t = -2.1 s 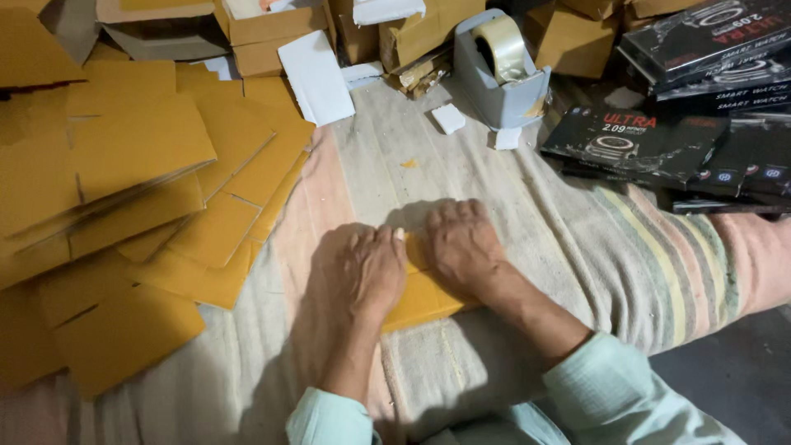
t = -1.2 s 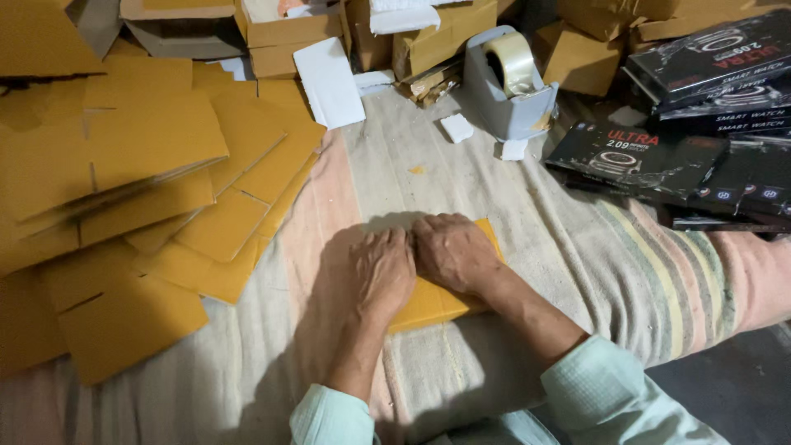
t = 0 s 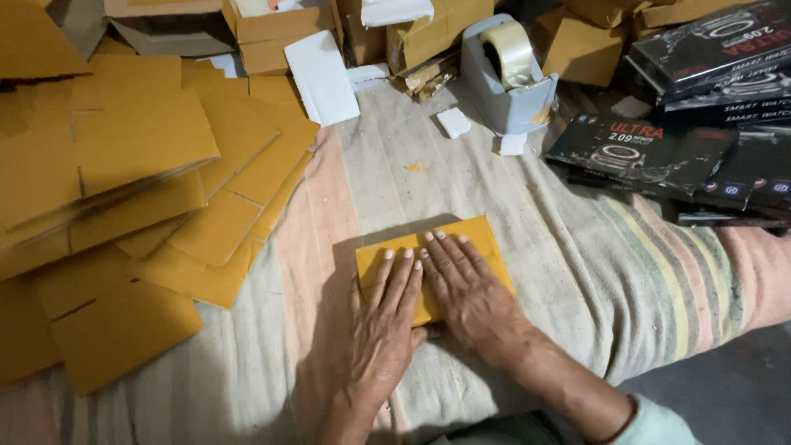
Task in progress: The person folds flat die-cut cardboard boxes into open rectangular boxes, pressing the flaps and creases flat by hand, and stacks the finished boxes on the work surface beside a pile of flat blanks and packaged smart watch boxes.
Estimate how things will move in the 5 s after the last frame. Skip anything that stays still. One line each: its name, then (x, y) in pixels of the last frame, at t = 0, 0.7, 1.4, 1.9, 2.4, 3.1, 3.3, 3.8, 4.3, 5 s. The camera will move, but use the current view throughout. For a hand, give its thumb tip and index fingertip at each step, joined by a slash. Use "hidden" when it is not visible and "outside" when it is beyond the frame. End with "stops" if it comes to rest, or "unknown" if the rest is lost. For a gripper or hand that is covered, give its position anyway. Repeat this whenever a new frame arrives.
left hand: (428, 333)/(411, 261) (415, 328)/(408, 267) (415, 329)/(396, 270) (417, 323)/(412, 269) (392, 292)/(361, 249) (385, 250)/(377, 224) (378, 249)/(367, 233) (398, 229)/(391, 239) stops
right hand: (431, 309)/(427, 246) (435, 319)/(425, 262) (442, 310)/(429, 255) (432, 316)/(430, 260) (472, 269)/(481, 215) (408, 254)/(412, 216) (442, 233)/(452, 204) (420, 232)/(435, 228) (416, 226)/(431, 228) (424, 222)/(438, 228)

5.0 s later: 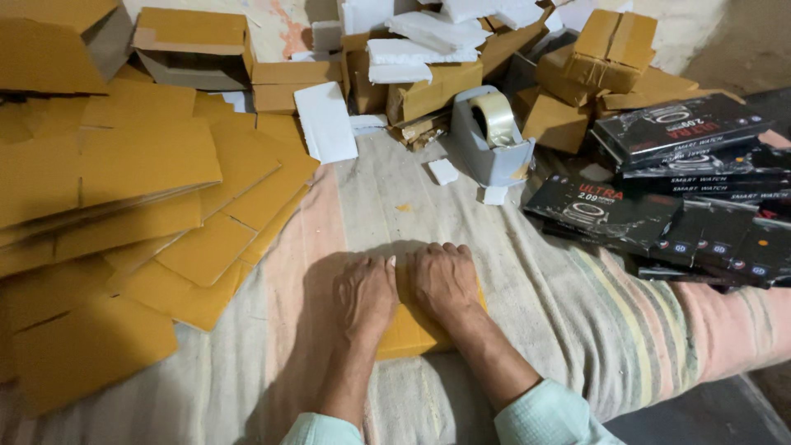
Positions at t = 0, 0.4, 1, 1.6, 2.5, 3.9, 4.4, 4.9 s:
left hand: (390, 260)/(382, 271) (387, 259)/(377, 271) (398, 282)/(374, 253) (387, 277)/(367, 271) (365, 276)/(358, 263) (376, 315)/(346, 279) (384, 331)/(344, 289) (386, 331)/(343, 288)
right hand: (411, 260)/(424, 267) (408, 262)/(420, 261) (427, 265)/(440, 246) (418, 276)/(434, 260) (424, 267)/(428, 243) (405, 312)/(438, 257) (411, 324)/(442, 262) (410, 329)/(446, 262)

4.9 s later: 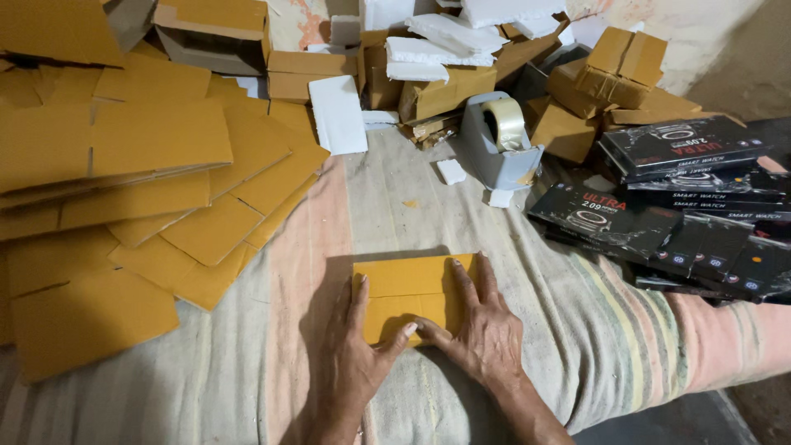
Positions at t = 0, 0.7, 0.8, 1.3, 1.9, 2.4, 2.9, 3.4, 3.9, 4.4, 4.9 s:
left hand: (400, 325)/(358, 280) (379, 312)/(354, 277) (371, 309)/(354, 278) (368, 304)/(355, 277) (394, 287)/(373, 255) (378, 282)/(363, 248) (374, 269)/(372, 265) (374, 256)/(366, 266) (371, 266)/(361, 271) (371, 285)/(358, 257) (367, 274)/(350, 248)
right hand: (421, 325)/(460, 262) (448, 296)/(461, 256) (446, 294)/(461, 254) (448, 293)/(460, 255) (421, 279)/(443, 242) (423, 273)/(442, 233) (430, 257)/(437, 248) (432, 249)/(444, 255) (453, 256)/(465, 261) (453, 270)/(472, 232) (453, 266)/(467, 235)

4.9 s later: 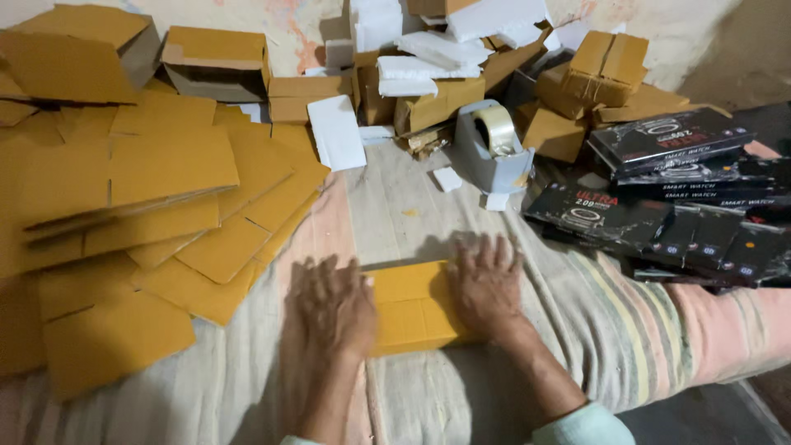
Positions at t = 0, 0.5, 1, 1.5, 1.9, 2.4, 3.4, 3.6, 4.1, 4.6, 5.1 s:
folded yellow cardboard box: (417, 307) (417, 306) (422, 303) (413, 315) (424, 317) (430, 317) (421, 319) (423, 319) (422, 318) (429, 320) (430, 321)
left hand: (367, 278)/(351, 256) (375, 276)/(353, 257) (391, 304)/(354, 264) (393, 387)/(356, 309) (407, 340)/(381, 292) (393, 352)/(365, 292) (439, 283)/(431, 284) (392, 285)/(380, 288) (456, 276)/(447, 277) (393, 284)/(384, 287) (408, 285)/(395, 286)
right hand: (448, 266)/(461, 236) (442, 268)/(456, 234) (445, 278)/(480, 243) (454, 353)/(454, 310) (453, 363)/(456, 320) (384, 317)/(396, 274) (456, 275)/(456, 254) (456, 276)/(456, 255) (461, 280)/(461, 257) (466, 272)/(466, 254) (465, 274)/(464, 257)

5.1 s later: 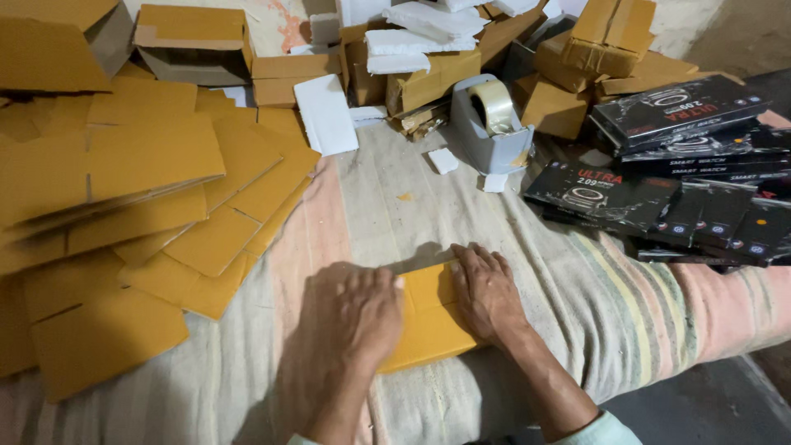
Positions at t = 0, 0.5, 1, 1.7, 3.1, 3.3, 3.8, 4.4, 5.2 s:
folded yellow cardboard box: (421, 316) (412, 320) (408, 324) (405, 322) (419, 307) (419, 306) (420, 306) (424, 307) (417, 327)
left hand: (397, 280)/(385, 280) (440, 282)/(429, 279) (377, 296)/(373, 298) (380, 288)/(373, 288) (397, 375)/(379, 294) (397, 372)/(379, 301) (389, 295)/(373, 268) (397, 286)/(376, 256) (350, 328)/(345, 296)
right hand: (457, 267)/(456, 248) (450, 279)/(450, 254) (438, 290)/(440, 257) (426, 286)/(433, 274) (410, 362)/(407, 281) (406, 360)/(400, 279) (401, 298)/(409, 258) (403, 289)/(412, 249) (476, 324)/(488, 287)

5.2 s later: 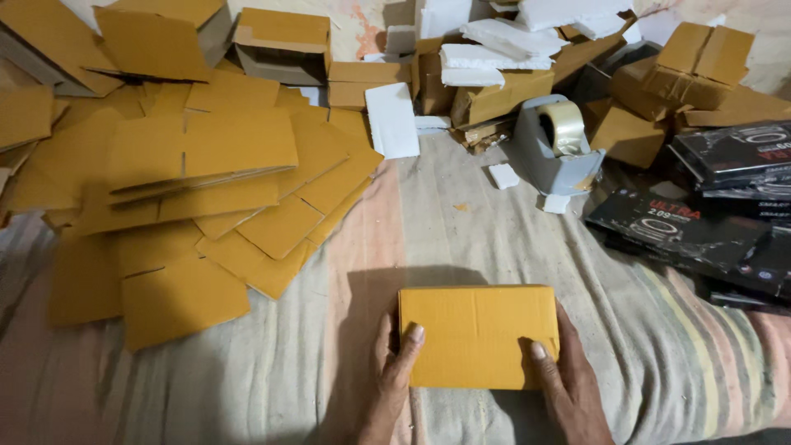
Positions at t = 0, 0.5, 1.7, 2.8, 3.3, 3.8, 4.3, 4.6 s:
folded yellow cardboard box: (477, 336) (214, 401) hidden hidden hidden hidden hidden hidden
flat yellow cardboard box blank: (200, 147) (200, 147) (219, 142) (195, 137) (177, 143) (165, 145) stops
left hand: (412, 326)/(405, 296) (386, 328)/(398, 307) (314, 154)/(291, 150) (305, 171)/(250, 143) (258, 168)/(221, 136) (190, 174)/(117, 217) (253, 179)/(212, 155) (244, 198)/(213, 166)
right hand: (540, 343)/(553, 307) (375, 340)/(367, 311) (478, 304)/(484, 280) (467, 302)/(470, 283) (475, 301)/(476, 283) stops

